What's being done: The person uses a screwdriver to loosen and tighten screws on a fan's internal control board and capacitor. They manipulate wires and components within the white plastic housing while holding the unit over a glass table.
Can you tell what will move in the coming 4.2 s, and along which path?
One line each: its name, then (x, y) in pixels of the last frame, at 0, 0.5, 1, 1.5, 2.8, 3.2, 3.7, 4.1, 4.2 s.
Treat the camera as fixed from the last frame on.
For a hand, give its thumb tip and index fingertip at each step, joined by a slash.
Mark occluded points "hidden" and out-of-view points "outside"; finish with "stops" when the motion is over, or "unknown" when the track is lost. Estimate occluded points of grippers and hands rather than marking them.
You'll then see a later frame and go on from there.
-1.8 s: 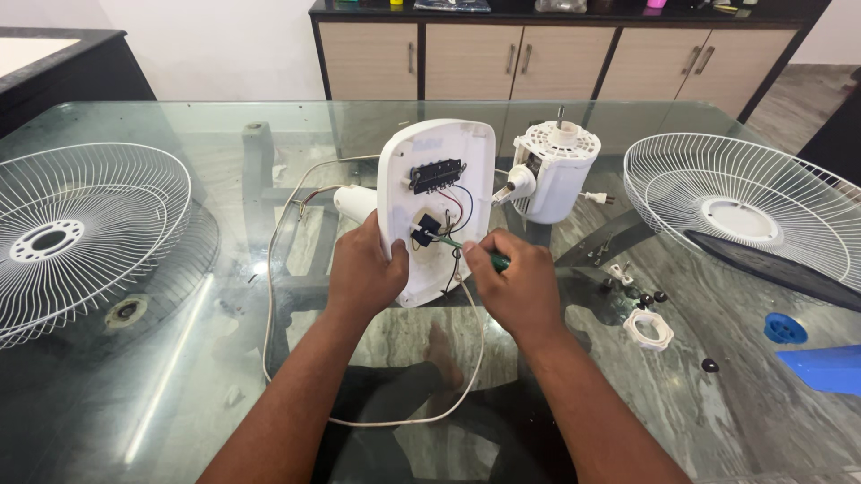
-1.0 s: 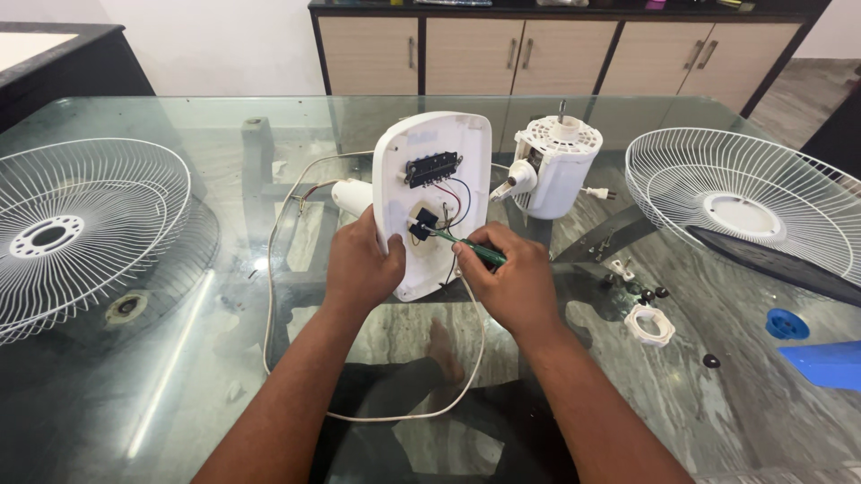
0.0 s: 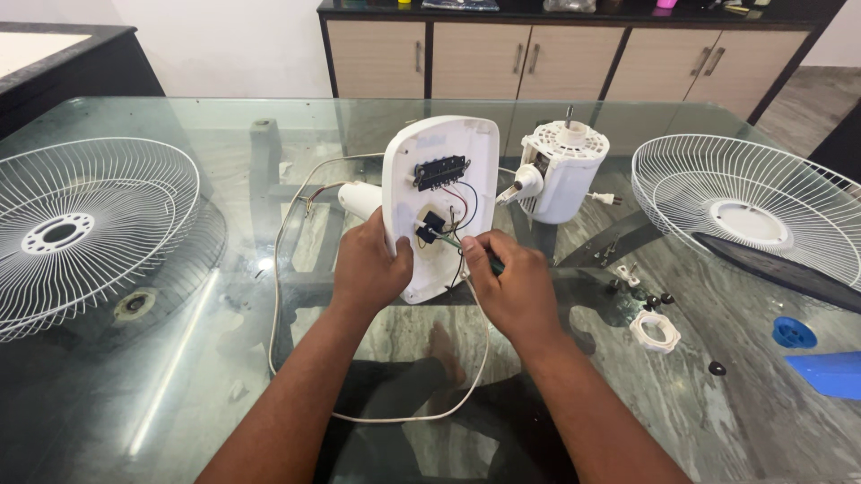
white plastic fan base housing: (440, 207) (439, 205) (441, 206) (449, 209) (465, 211) stops
green-handled screwdriver: (476, 253) (472, 249) (475, 251) (461, 256) (475, 229) (476, 224) (505, 224) (535, 216) (530, 226)
small black capacitor: (430, 227) (431, 225) (432, 227) (436, 231) (447, 237) (445, 258) (455, 270) stops
left hand: (405, 241)/(401, 212) (416, 234)/(402, 219) (416, 233)/(405, 221) (413, 236)/(410, 225) (425, 244)/(423, 227) stops
right hand: (465, 240)/(471, 247) (462, 252)/(466, 245) (466, 242)/(470, 245) (465, 263)/(454, 255) (449, 249)/(458, 241) (458, 254)/(456, 243) (479, 239)/(477, 231) (510, 223)/(509, 221) (509, 232)/(506, 230)

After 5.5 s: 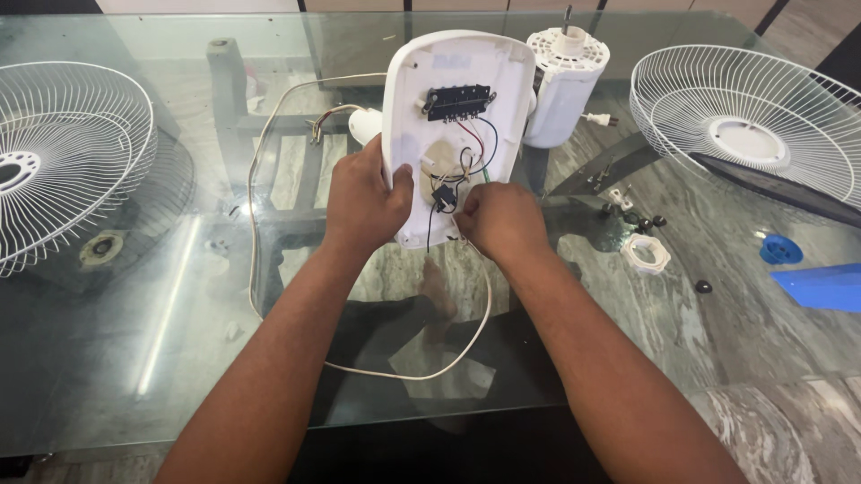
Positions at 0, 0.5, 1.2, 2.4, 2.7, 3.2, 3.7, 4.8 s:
white plastic fan base housing: (455, 136) (454, 137) (446, 140) (439, 138) (442, 138) (440, 140) (441, 138) (434, 140)
green-handled screwdriver: (487, 177) (486, 181) (482, 186) (692, 176) (685, 183) (669, 191) (672, 191) (520, 224)
right hand: (463, 222)/(470, 215) (467, 225)/(473, 219) (468, 223)/(471, 221) (651, 182)/(655, 181) (653, 187)/(656, 183) (642, 198)/(644, 190) (647, 195)/(649, 186) (510, 237)/(506, 218)

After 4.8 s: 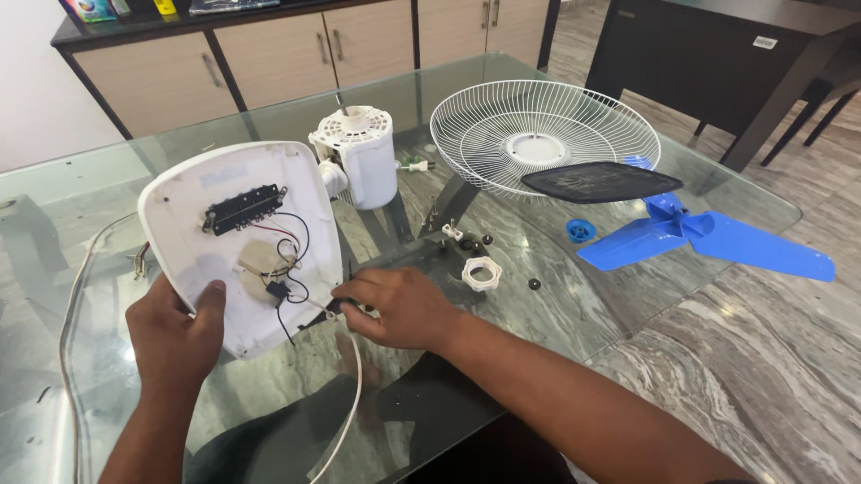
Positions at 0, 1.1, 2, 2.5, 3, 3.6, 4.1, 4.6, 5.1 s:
green-handled screwdriver: (352, 296) (359, 273) (364, 279) (377, 303) (366, 289) (377, 272) (388, 262) (379, 273) (387, 262)
right hand: (348, 312)/(338, 295) (365, 318)/(355, 306) (356, 325)/(345, 287) (362, 330)/(356, 301) (348, 300)/(347, 278) (352, 278)/(360, 272) (361, 266)/(371, 265) (358, 276)/(366, 274) (362, 265)/(390, 278)

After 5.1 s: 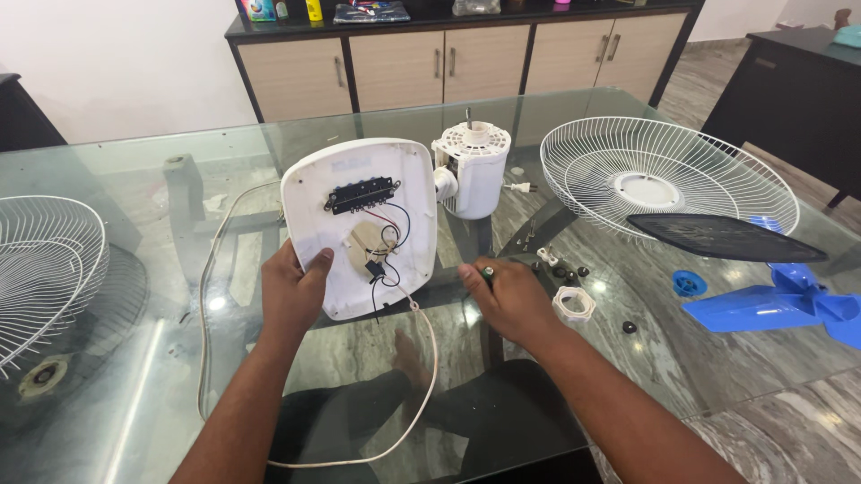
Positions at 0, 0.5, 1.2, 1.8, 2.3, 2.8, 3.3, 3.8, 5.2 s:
left hand: (327, 251)/(326, 241) (327, 251)/(326, 240) (327, 252)/(326, 240) (327, 252)/(328, 241) (326, 252)/(327, 242) (328, 250)/(323, 245) (279, 256)/(263, 218) (305, 266)/(274, 226) (314, 288)/(306, 274)
right hand: (464, 267)/(484, 287) (470, 260)/(485, 276) (462, 269)/(472, 278) (457, 277)/(460, 272) (460, 278)/(457, 263) (488, 251)/(473, 257) (479, 254)/(469, 263) (480, 254)/(468, 269) (465, 269)/(467, 276)

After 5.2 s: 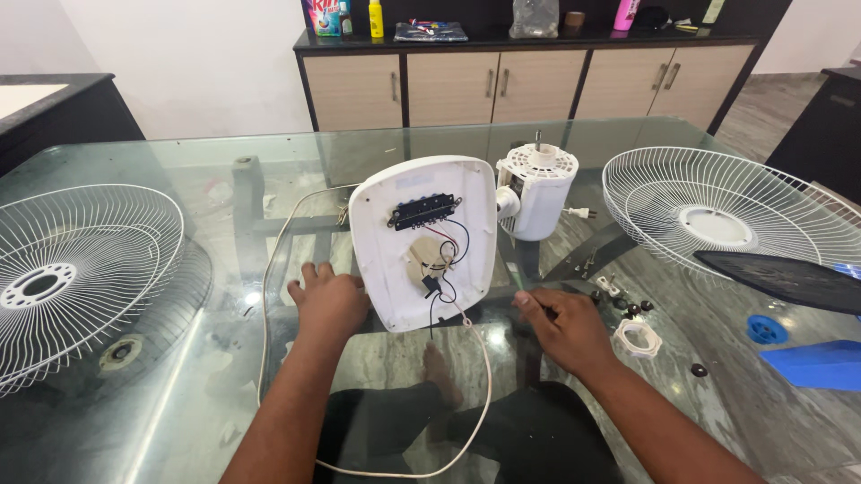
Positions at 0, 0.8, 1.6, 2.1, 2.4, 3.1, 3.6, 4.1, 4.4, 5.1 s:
white plastic fan base housing: (424, 241) (424, 241) (426, 240) (419, 245) (429, 246) (428, 239) (425, 237) (407, 244) stops
green-handled screwdriver: (527, 292) (531, 291) (535, 305) (550, 303) (555, 275) (541, 217) (521, 237) (523, 260) (527, 274) (555, 239)
left hand: (365, 294)/(358, 281) (367, 280)/(354, 252) (368, 245)/(351, 212) (359, 247)/(341, 213) (372, 245)/(315, 200) (377, 239)/(358, 218) (369, 237)/(363, 223) (335, 227)/(350, 233) (333, 229)/(346, 237) (341, 228)/(356, 243)
right hand: (521, 294)/(520, 300) (508, 299)/(519, 289) (513, 304)/(518, 294) (530, 297)/(528, 293) (537, 261)/(540, 267) (525, 196)/(527, 214) (507, 223)/(514, 233) (514, 264)/(495, 244) (521, 282)/(494, 270) (529, 224)/(514, 230)

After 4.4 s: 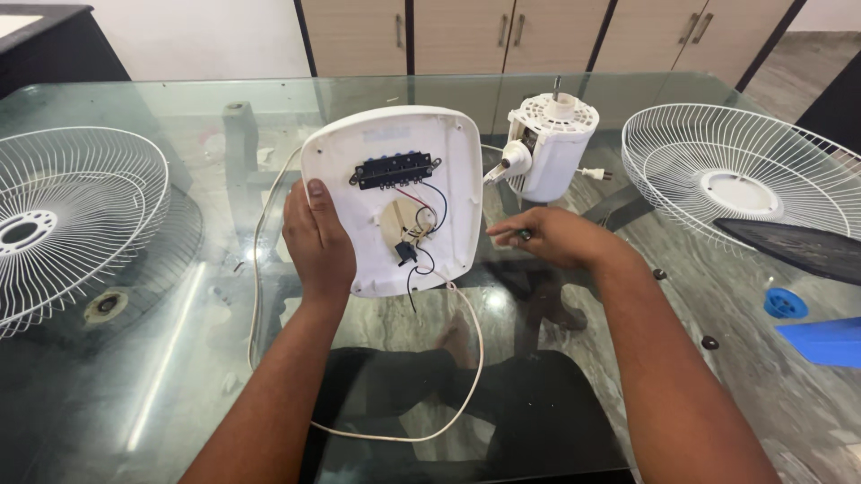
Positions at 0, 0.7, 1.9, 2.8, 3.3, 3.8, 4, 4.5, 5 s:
white plastic fan base housing: (394, 200) (399, 199) (416, 209) (423, 209) stops
green-handled screwdriver: (523, 237) (554, 200) (439, 231) (434, 242) (436, 233) (450, 224) (452, 220) (450, 217) (447, 226)
small black capacitor: (405, 251) (406, 248) (419, 256) stops
left hand: (312, 181)/(330, 192) (321, 181)/(340, 198) (352, 195)/(378, 200) (355, 198)/(379, 203) (377, 219)/(384, 205) (373, 234)/(381, 205) (370, 227)/(379, 202) stops
right hand: (517, 245)/(490, 232) (527, 183)/(511, 189) (430, 230)/(431, 212) (417, 242)/(421, 224) (417, 233)/(423, 217) (434, 234)/(429, 205) (441, 220)/(456, 201) (438, 225)/(455, 215) (428, 229)/(439, 214)

